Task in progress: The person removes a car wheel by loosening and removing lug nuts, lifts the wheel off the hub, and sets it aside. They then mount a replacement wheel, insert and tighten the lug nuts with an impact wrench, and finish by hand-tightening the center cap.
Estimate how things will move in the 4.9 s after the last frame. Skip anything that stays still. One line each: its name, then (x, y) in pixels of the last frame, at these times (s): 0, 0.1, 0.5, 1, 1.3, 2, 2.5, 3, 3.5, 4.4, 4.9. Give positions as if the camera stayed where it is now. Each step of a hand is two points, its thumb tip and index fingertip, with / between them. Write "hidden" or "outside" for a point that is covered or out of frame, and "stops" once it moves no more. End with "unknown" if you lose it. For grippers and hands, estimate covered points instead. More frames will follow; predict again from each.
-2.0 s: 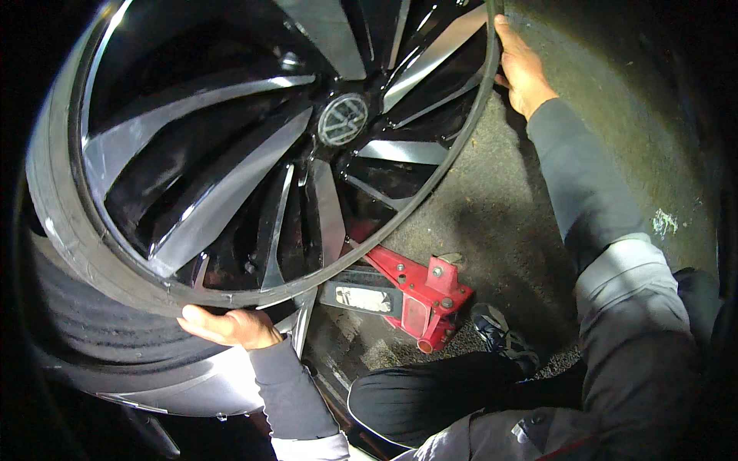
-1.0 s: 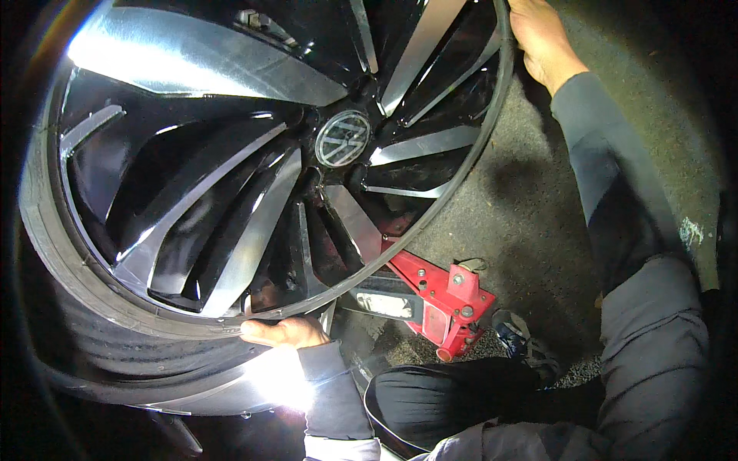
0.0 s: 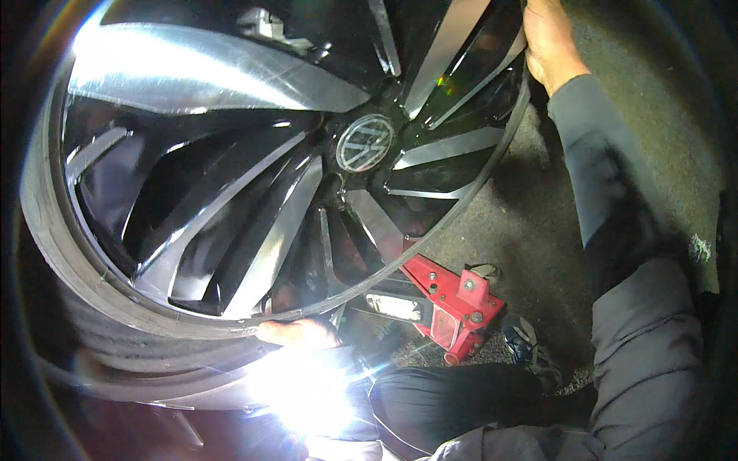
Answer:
black and silver alloy car wheel: (321, 145) (321, 143) (328, 146) (337, 152) (336, 153) (337, 178) (333, 171) (337, 159) (333, 160) (333, 134) (338, 119)
left hand: (258, 328)/(260, 303) (258, 327)/(265, 305) (248, 328)/(249, 307) (241, 337)/(243, 314) (202, 333)/(207, 309) (161, 322)/(166, 303) (151, 312)/(162, 300) (141, 319)/(149, 306) (143, 317)/(162, 311) (174, 346)/(151, 339) (475, 173)/(484, 175)
right hand: outside outside outside outside (541, 26)/(520, 30) (543, 59)/(518, 59) (540, 66)/(522, 73) (535, 77)/(516, 79) (536, 78)/(514, 80) (537, 75)/(506, 75) (536, 80)/(511, 83)

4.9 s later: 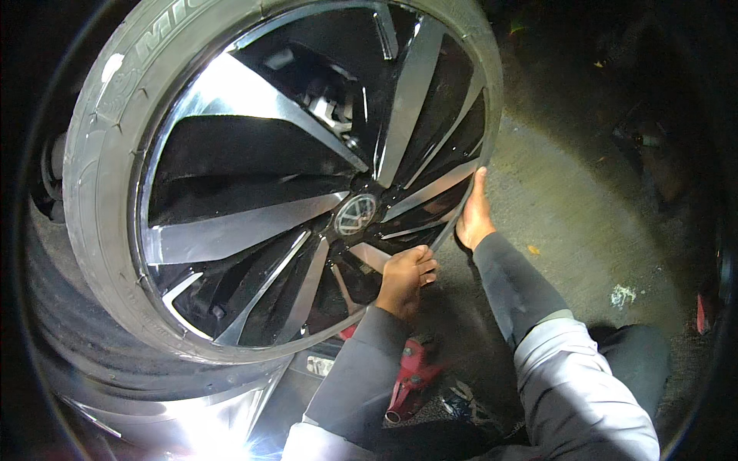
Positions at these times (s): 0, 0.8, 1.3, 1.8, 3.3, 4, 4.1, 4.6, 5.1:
black and silver alloy car wheel: (311, 184) (318, 179) (317, 179) (319, 178) (346, 159) (347, 160) (347, 158) (335, 174) (329, 177)
shallow cardboard parts tray: hidden (648, 159) (648, 169) (639, 254) stops
left hand: (421, 248)/(429, 250) (416, 219)/(423, 217) (412, 210)/(410, 210) (409, 209)/(410, 212) (442, 203)/(443, 210) (438, 198)/(444, 206) (437, 201)/(441, 208) (414, 205)/(419, 217) (409, 204)/(416, 212)
right hand: (484, 170)/(462, 173) (490, 167)/(508, 179) (650, 213)/(651, 211) (624, 274)/(622, 264) unknown

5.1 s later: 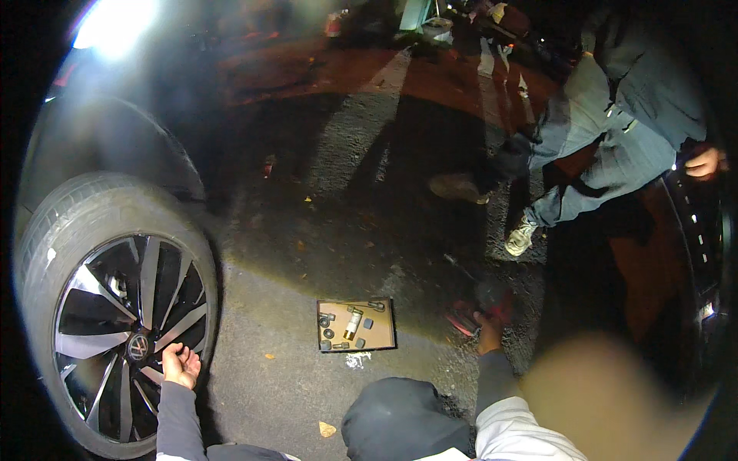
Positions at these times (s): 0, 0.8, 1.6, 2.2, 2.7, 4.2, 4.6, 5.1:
black and silver alloy car wheel: (125, 325) (129, 304) (132, 300) (129, 301) (130, 302) (125, 306) (124, 306) (119, 310)
red and grey impact wrench: (480, 313) (332, 308) (229, 362) (215, 353) (206, 354) stops
steel lug bolt: hidden (305, 204) (188, 310) (176, 314) hidden hidden hidden hidden
left hand: (179, 343)/(186, 348) (197, 329)/(199, 333) (200, 330)/(206, 330) (197, 330)/(203, 332) (191, 334)/(199, 331) (182, 336)/(197, 328) (181, 336)/(196, 336) (175, 348)/(188, 346)
right hand: (477, 315)/(481, 307) (392, 299)/(391, 296) (258, 374)/(257, 370) (238, 370)/(236, 366) (220, 371)/(222, 369) (219, 368)/(212, 351) (222, 368)/(213, 350) (252, 357)/(248, 333)

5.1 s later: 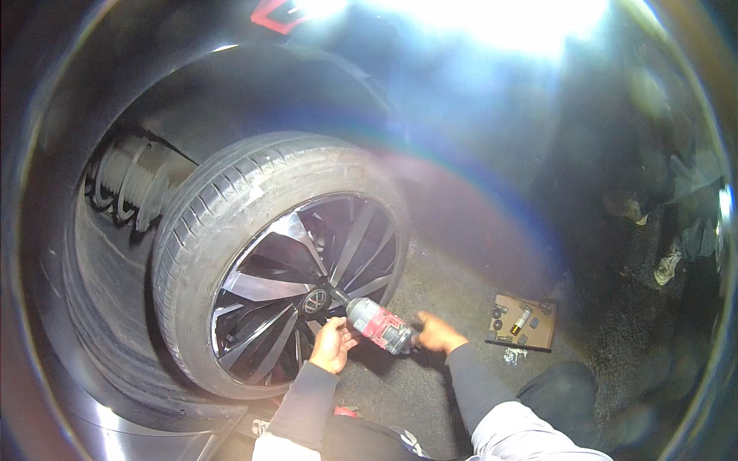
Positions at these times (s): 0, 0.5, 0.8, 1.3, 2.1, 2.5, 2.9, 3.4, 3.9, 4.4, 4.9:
handful of steel lug bolts: hidden hidden hidden hidden hidden hidden hidden (437, 378) (451, 375) (448, 378) (446, 381)
left hand: (342, 318)/(354, 318) (329, 343)/(339, 336) (324, 336)/(330, 327) (390, 374)/(392, 364) (405, 376)/(404, 367) (412, 376)/(413, 375) (438, 361)/(449, 357) (436, 357)/(440, 371) (449, 360)/(458, 363) (445, 362)/(454, 366) (445, 364)/(454, 368)
right hand: (416, 337)/(417, 314) (406, 229)/(412, 205) (325, 356)/(292, 343) (535, 285)/(545, 281) (539, 313)/(546, 309) (523, 308)/(531, 301) (516, 308)/(523, 304) (505, 306)/(506, 300) (510, 324)/(508, 317) (507, 345)/(508, 341) (501, 339)/(507, 334)

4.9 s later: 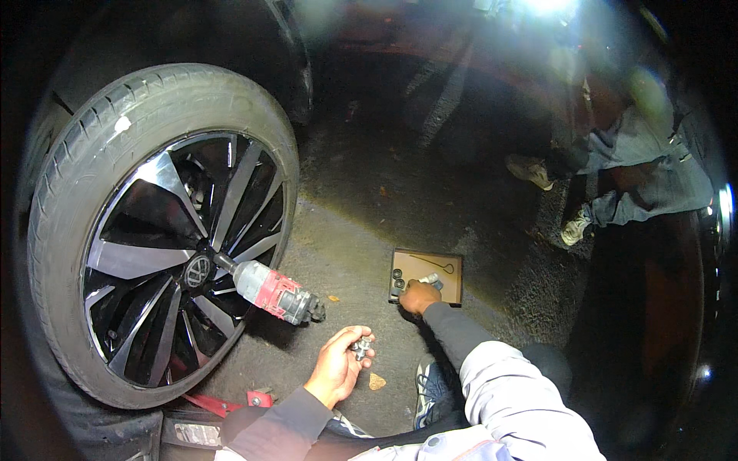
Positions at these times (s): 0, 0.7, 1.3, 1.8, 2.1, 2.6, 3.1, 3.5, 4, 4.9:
red and grey impact wrench: (272, 290) (272, 290) (272, 290) (291, 281) (290, 277) (290, 280) (336, 295) (350, 298) (341, 289) (286, 294)
handful of steel lug bolts: (361, 348) (368, 346) (299, 336) (230, 338) (230, 339) (230, 325) (232, 311) (233, 307) (233, 310) (217, 307)
left hand: (355, 330)/(366, 333) (367, 330)/(374, 333) (278, 316)/(318, 314) (209, 320)/(225, 321) (210, 316)/(226, 321) (210, 306)/(225, 305) (215, 295)/(229, 299) (211, 283)/(225, 290) (208, 285)/(229, 279) (196, 278)/(207, 273)
right hand: (406, 297)/(411, 291) (413, 295)/(415, 291) (300, 351)/(301, 325) (329, 313)/(326, 267) (284, 300)/(272, 284) (285, 296)/(282, 278) (309, 305)/(301, 284) (338, 308)/(324, 285) (325, 318)/(314, 296) (277, 317)/(263, 295)

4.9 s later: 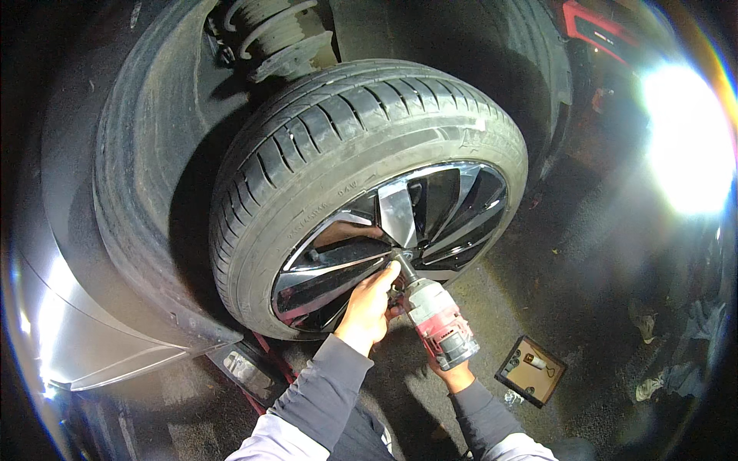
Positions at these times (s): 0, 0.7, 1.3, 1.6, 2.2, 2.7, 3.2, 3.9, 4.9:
red and grey impact wrench: (438, 322) (432, 320) (429, 313) (459, 345) (504, 341) (513, 339) (516, 337) (472, 318) (457, 311)
handful of steel lug bolts: (393, 297) (391, 298) (389, 299) (395, 296) (401, 300) (410, 309) (425, 307) (416, 298) (407, 290)
steel lug bolt: hidden hidden hidden hidden hidden (433, 325) (437, 309) (420, 247) (418, 244)
left hand: (393, 264)/(402, 267) (393, 264)/(403, 267) (389, 282)/(398, 277) (392, 291)/(396, 280) (425, 298)/(430, 293) (434, 327)/(447, 315) (431, 286)/(442, 291) (424, 275)/(429, 276) (412, 268)/(420, 272)
right hand: (425, 335)/(429, 311) (417, 331)/(423, 308) (414, 332)/(425, 305) (437, 353)/(448, 329) (480, 361)/(494, 329) (493, 370)/(502, 335) (495, 367)/(497, 342) (447, 338)/(449, 333) (431, 326)/(431, 310)

